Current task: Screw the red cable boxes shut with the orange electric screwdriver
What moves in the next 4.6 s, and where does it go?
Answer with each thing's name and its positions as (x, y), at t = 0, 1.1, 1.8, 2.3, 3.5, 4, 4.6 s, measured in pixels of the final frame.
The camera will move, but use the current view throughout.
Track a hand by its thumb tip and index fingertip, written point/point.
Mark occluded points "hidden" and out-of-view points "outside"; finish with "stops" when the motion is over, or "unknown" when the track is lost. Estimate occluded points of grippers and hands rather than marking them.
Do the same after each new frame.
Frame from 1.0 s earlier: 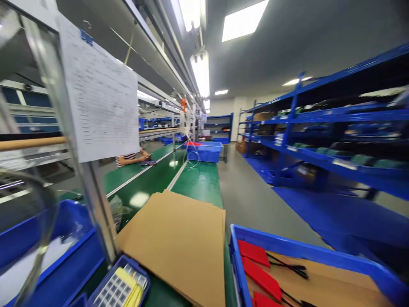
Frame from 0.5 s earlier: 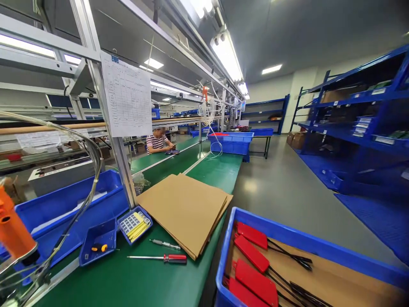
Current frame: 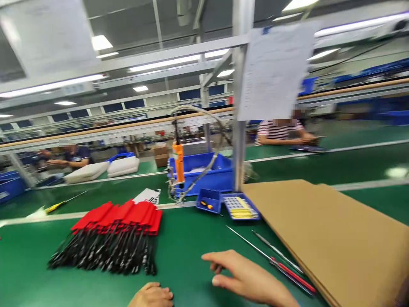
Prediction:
orange electric screwdriver: (179, 162) (184, 162) (184, 170) (181, 172) (191, 172) (192, 174) (182, 172)
red cable box: hidden (176, 215) (179, 217) (179, 217) (175, 216) (176, 216) (185, 222)
left hand: (162, 303)/(173, 297) (183, 239)/(181, 226) (187, 242)/(186, 228) (186, 241)/(186, 229) (186, 238)/(184, 225) (186, 240)/(185, 226) (194, 243)/(194, 228)
right hand: (215, 282)/(202, 259) (180, 163)/(177, 163) (182, 170)/(178, 174) (179, 174)/(178, 180) (189, 176)/(186, 178) (190, 176)/(186, 177) (180, 175)/(177, 177)

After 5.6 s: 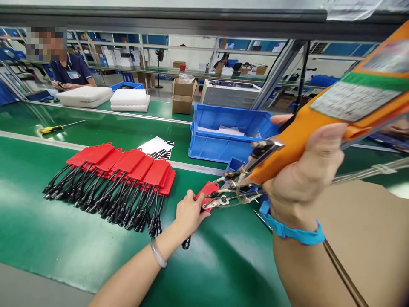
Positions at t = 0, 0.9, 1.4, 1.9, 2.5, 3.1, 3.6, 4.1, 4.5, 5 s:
orange electric screwdriver: (336, 111) (275, 162) (331, 128) (341, 147) (312, 148) (286, 141) (279, 143) (274, 148) (359, 105) (268, 135)
red cable box: (208, 194) (201, 192) (198, 178) (195, 163) stops
red cable box: (157, 172) (157, 172) (157, 172) (157, 172) (155, 170) (201, 198) (204, 198) (204, 199) (211, 207) (211, 208)
right hand: (347, 120)/(279, 120) (277, 169)/(248, 159) (359, 160)/(284, 146) (367, 150)/(305, 149) (315, 152)/(278, 141) (285, 146)/(257, 137) (271, 149)/(250, 145) (263, 157)/(245, 155) (343, 127)/(289, 122) (263, 144)/(243, 141)

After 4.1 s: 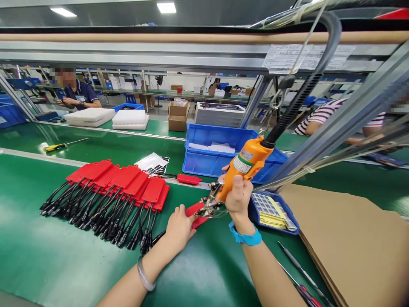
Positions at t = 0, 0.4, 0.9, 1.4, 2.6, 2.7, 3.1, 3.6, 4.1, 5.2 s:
orange electric screwdriver: (245, 165) (286, 137) (240, 155) (241, 158) (226, 160) (254, 151) (264, 162) (256, 176) (320, 167) (282, 163)
red cable box: (196, 214) (203, 222) (203, 223) (204, 222) (210, 224) (210, 225) (205, 219) (206, 219) (208, 218) (192, 180)
left hand: (193, 230)/(196, 215) (195, 233)/(201, 219) (193, 232)/(202, 219) (193, 233)/(201, 221) (201, 234)/(204, 219) (201, 235)/(204, 220) (208, 242)/(201, 223) (208, 241)/(201, 225) (202, 229)/(200, 210) (157, 197)/(150, 187)
right hand: (236, 174)/(224, 172) (278, 153)/(249, 146) (235, 162)/(222, 160) (238, 166)/(223, 164) (221, 168)/(209, 167) (246, 164)/(224, 160) (261, 178)/(232, 169) (245, 191)/(228, 184) (323, 184)/(266, 168) (277, 171)/(256, 164)

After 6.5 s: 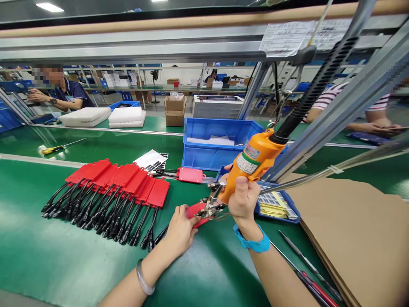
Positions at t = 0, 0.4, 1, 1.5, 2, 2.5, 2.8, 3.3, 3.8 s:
orange electric screwdriver: (251, 162) (286, 138) (266, 146) (253, 158) (257, 166) (249, 135) (234, 145) (245, 144) (219, 138)
left hand: (195, 229)/(200, 218) (194, 228)/(201, 214) (194, 227)/(201, 214) (194, 228)/(200, 216) (194, 227)/(200, 219) (190, 224)/(200, 215) (190, 224)/(200, 214) (192, 225)/(200, 212) (197, 223)/(201, 208)
right hand: (239, 174)/(228, 171) (277, 153)/(249, 147) (257, 158)/(238, 149) (245, 169)/(229, 163) (247, 179)/(231, 171) (246, 145)/(226, 141) (229, 154)/(217, 152) (238, 155)/(222, 153) (215, 148)/(202, 143)

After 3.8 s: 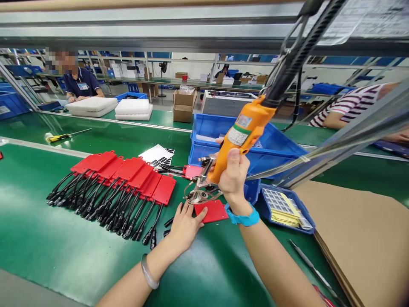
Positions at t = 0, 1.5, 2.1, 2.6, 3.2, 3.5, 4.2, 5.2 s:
orange electric screwdriver: (240, 136) (269, 164) (288, 177) (363, 155) (309, 150) (295, 150) (265, 150) (268, 150)
red cable box: (211, 211) (205, 205) (207, 205) (202, 166) stops
red cable box: (164, 189) (164, 189) (164, 189) (164, 189) (164, 188) (173, 191) (203, 210) (202, 209)
left hand: (202, 223)/(207, 208) (207, 228)/(201, 215) (204, 225)/(202, 209) (190, 169)/(196, 161) (167, 201)/(164, 185) (170, 200)/(173, 187) (194, 220)/(201, 209) (193, 221)/(200, 210)
right hand: (235, 147)/(218, 141) (254, 179)/(236, 167) (272, 193)/(251, 176) (368, 175)/(304, 159) (297, 162)/(275, 152) (288, 161)/(265, 151) (256, 160)/(241, 149) (260, 161)/(242, 152)

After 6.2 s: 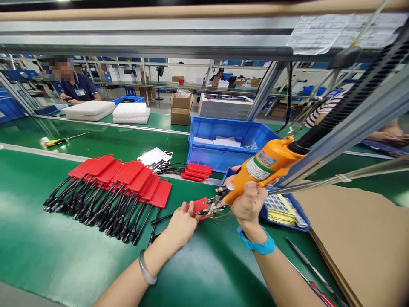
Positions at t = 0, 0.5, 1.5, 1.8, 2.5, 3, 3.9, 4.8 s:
orange electric screwdriver: (262, 167) (259, 137) (275, 127) (242, 130) (219, 149) (278, 146) (285, 169) (354, 158)
red cable box: (201, 209) (203, 212) (206, 212) (207, 211) (205, 211) (201, 207) (202, 205) (201, 164)
left hand: (193, 225)/(198, 217) (190, 225)/(199, 214) (197, 225)/(201, 213) (200, 222)/(203, 208) (200, 222)/(202, 208) (201, 226)/(196, 214) (203, 230)/(197, 210) (213, 198)/(215, 195)
right hand: (251, 180)/(236, 168) (255, 145)/(235, 139) (261, 143)/(238, 139) (237, 141)/(219, 137) (213, 159)/(203, 157) (267, 162)/(241, 153) (272, 182)/(248, 169) (353, 171)/(315, 160)

